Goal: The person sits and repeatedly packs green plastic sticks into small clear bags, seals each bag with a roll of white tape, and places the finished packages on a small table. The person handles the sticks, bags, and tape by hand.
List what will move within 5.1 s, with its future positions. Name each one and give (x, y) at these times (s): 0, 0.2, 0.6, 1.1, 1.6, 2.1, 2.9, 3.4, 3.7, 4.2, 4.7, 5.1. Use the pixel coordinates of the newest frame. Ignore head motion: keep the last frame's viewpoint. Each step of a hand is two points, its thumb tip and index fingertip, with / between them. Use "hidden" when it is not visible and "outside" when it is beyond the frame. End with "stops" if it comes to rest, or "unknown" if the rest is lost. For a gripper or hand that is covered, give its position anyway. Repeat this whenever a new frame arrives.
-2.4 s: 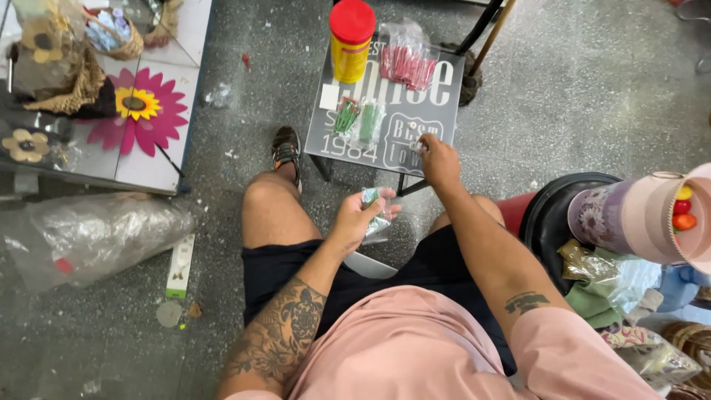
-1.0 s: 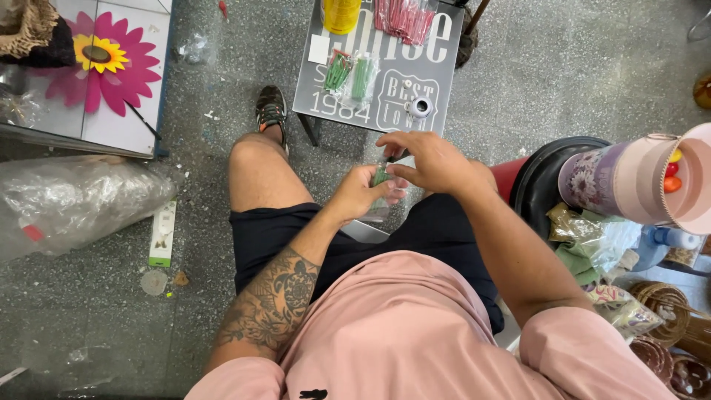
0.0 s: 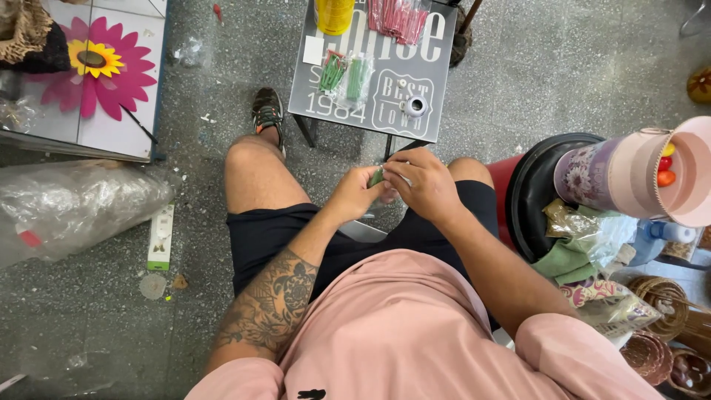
small clear bag of green sticks: (379, 178) (380, 180) (380, 180) (381, 183) (389, 168) (388, 155) (376, 166) (377, 158) (370, 155) (378, 141) (380, 82) (380, 82)
left hand: (401, 184)/(401, 189) (392, 186)/(393, 190) (394, 186)/(395, 171) (397, 194)/(399, 174) (389, 181)/(395, 171) (385, 169)/(388, 162) (382, 171)/(386, 171) (385, 165)/(379, 158) (375, 154)/(368, 153) (366, 153)/(359, 151) (373, 158)/(369, 152) (378, 162)/(375, 155)
right hand: (387, 173)/(385, 167) (385, 177)/(385, 169) (389, 179)/(389, 173) (389, 184)/(390, 180) (404, 160)/(400, 149) (401, 150)/(402, 140) (386, 167)/(386, 169) (391, 161)/(394, 150) (391, 164)/(394, 159) (390, 136)/(395, 126) (404, 62)/(406, 51) (386, 95)/(382, 88)

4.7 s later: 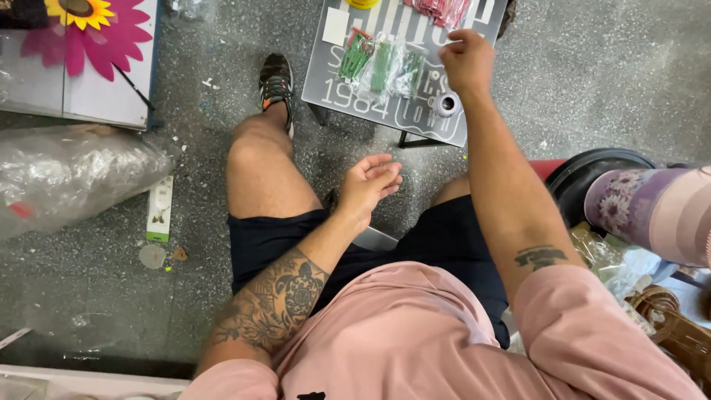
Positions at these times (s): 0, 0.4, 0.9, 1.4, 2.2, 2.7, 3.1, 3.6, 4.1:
roll of white tape: (447, 104) (443, 109) (438, 114) (416, 174) (423, 198) (419, 200) (416, 194) (412, 194) (410, 193)
left hand: (396, 170)/(391, 160) (401, 173)/(398, 163) (400, 174)/(394, 163) (421, 186)/(420, 160) (410, 206)/(430, 176) (409, 194)/(421, 182) (408, 191)/(416, 185) (406, 190)/(411, 185) (410, 197)/(407, 176)
right hand: (444, 53)/(448, 39) (418, 89)/(414, 79) (442, 126)/(444, 105) (413, 181)/(424, 162) (420, 205)/(428, 183) (419, 209)/(427, 183) (412, 212)/(421, 190) (415, 204)/(417, 195) (414, 211)/(417, 198)

